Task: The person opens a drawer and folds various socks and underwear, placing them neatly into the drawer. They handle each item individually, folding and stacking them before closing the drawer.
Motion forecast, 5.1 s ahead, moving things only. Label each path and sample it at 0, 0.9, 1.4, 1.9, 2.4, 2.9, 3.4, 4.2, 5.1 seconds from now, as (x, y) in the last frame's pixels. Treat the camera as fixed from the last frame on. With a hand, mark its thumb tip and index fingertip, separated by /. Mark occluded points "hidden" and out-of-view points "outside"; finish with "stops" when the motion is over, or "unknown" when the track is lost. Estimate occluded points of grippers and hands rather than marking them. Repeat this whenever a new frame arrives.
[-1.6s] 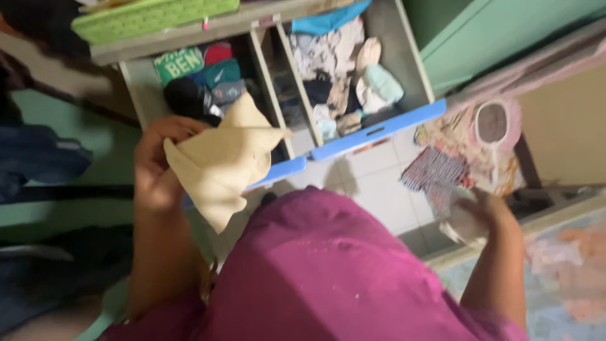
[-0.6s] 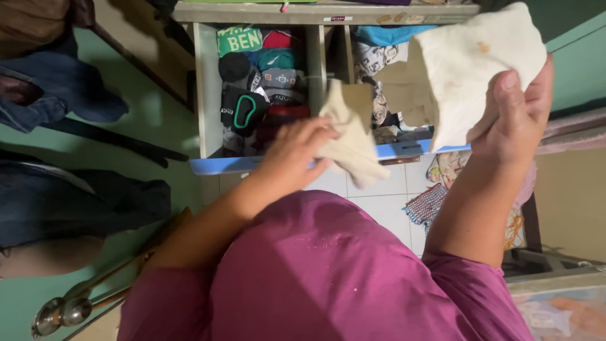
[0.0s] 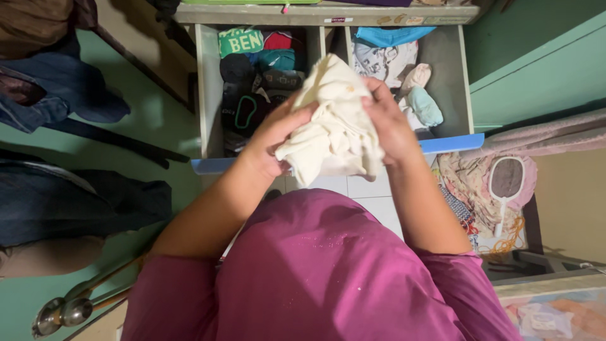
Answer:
pale yellow cloth: (365, 169) (365, 169) (365, 169) (365, 169) (365, 169) (382, 142) (392, 126) (417, 147) (424, 155)
white folded garment: (331, 121) (254, 77) (288, 77) (289, 67) (286, 55) (277, 53) (277, 53) hidden hidden
blue-fronted drawer of dark clothes: (260, 97) (260, 97) (260, 97) (260, 97) (260, 97) (260, 97) (255, 95) (260, 69) (266, 47)
left hand: (312, 107)/(327, 85) (241, 68)/(253, 58) (260, 82)/(270, 46) (282, 28)/(288, 14) (302, 43)/(302, 31) (289, 138)/(286, 127) (282, 169)/(279, 145) (281, 84)/(272, 68) (277, 37)/(269, 29)
right hand: (362, 97)/(354, 78) (255, 133)/(253, 97) (335, 158)/(328, 135) (421, 149)/(415, 132) (375, 163)/(378, 132) (428, 130)/(430, 113) (435, 124)/(445, 116) (459, 145)/(467, 139) (462, 153)/(473, 141)

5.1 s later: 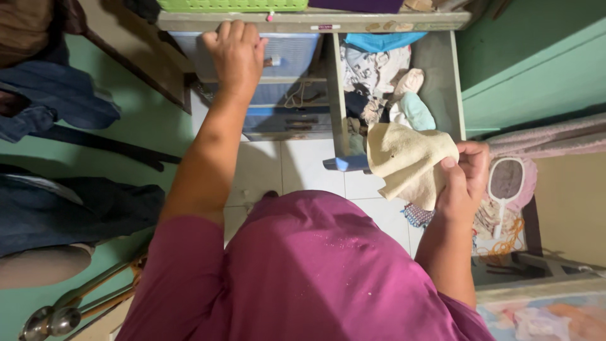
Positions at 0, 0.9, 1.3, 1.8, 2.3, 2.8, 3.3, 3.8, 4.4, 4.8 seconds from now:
pale yellow cloth: (410, 163) (416, 180) (417, 181) (416, 183) (409, 175) (379, 150) (355, 143) (325, 139) (368, 102) (377, 57)
blue-fronted drawer of dark clothes: (254, 55) (216, 51) stops
blue-fronted drawer of light clothes: (398, 97) (384, 85) (381, 79) (370, 68) (369, 58) (362, 48) stops
left hand: (265, 44)/(257, 37) (359, 150)/(377, 134) (366, 120)/(374, 97) (355, 70)/(363, 52) (359, 49)/(364, 45) (364, 62)/(362, 52) (353, 125)/(345, 120) (317, 116)/(328, 118) (264, 60)/(292, 41) (259, 52)/(294, 40)
right hand: (448, 161)/(458, 149) (460, 179)/(466, 170) (459, 180)/(466, 170) (459, 180)/(466, 172) (449, 174)/(455, 165) (411, 146)/(413, 139) (364, 150)/(367, 114) (368, 120)/(362, 107) (393, 85)/(387, 77) (337, 44)/(358, 37)

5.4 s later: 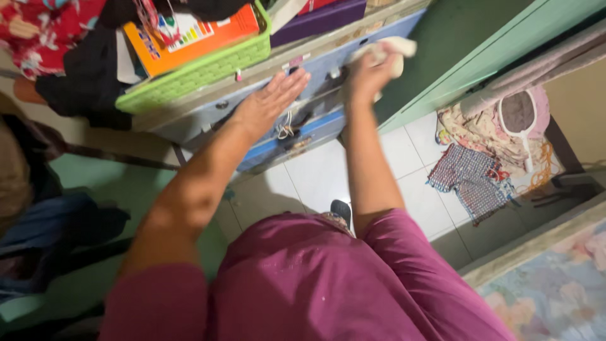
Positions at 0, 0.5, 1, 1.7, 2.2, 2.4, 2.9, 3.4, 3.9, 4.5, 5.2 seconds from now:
pale yellow cloth: (388, 55) (358, 68) (311, 111) (362, 79) (370, 71) (367, 73) (356, 81) (391, 54) (386, 65) (397, 65) (385, 69)
left hand: (274, 100)/(305, 79) (281, 97)/(310, 76) (292, 97)/(305, 74) (323, 102)/(336, 78) (348, 69)/(349, 62) (354, 67)/(351, 62) (352, 67)/(352, 60) (354, 68)/(355, 64) (354, 67)/(356, 62) (358, 69)/(359, 65) (362, 72)/(364, 67)
right hand: (371, 54)/(381, 43) (382, 41)/(393, 35) (321, 93)/(328, 86) (389, 56)/(389, 44) (387, 58)/(394, 45) (352, 76)/(356, 66) (356, 74)/(367, 64) (392, 50)/(403, 42) (395, 56)/(402, 47) (389, 61)/(405, 55) (405, 53)/(407, 56)

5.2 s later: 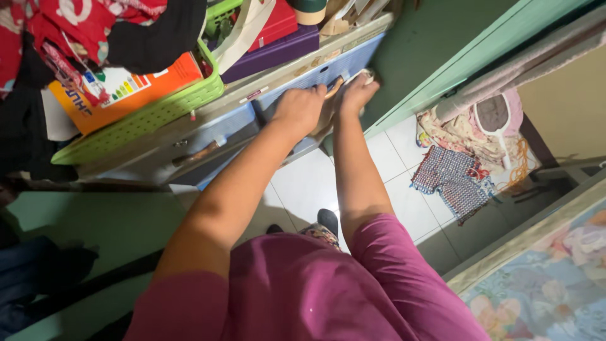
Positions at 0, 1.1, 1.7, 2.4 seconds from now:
pale yellow cloth: (345, 89) (320, 97) (347, 85) (322, 85)
left hand: (316, 100)/(317, 94) (324, 108)/(313, 82) (296, 117)/(312, 84) (290, 141)/(284, 101)
right hand: (362, 73)/(365, 75) (313, 95)/(320, 87) (349, 71)/(356, 65) (309, 81)/(322, 72)

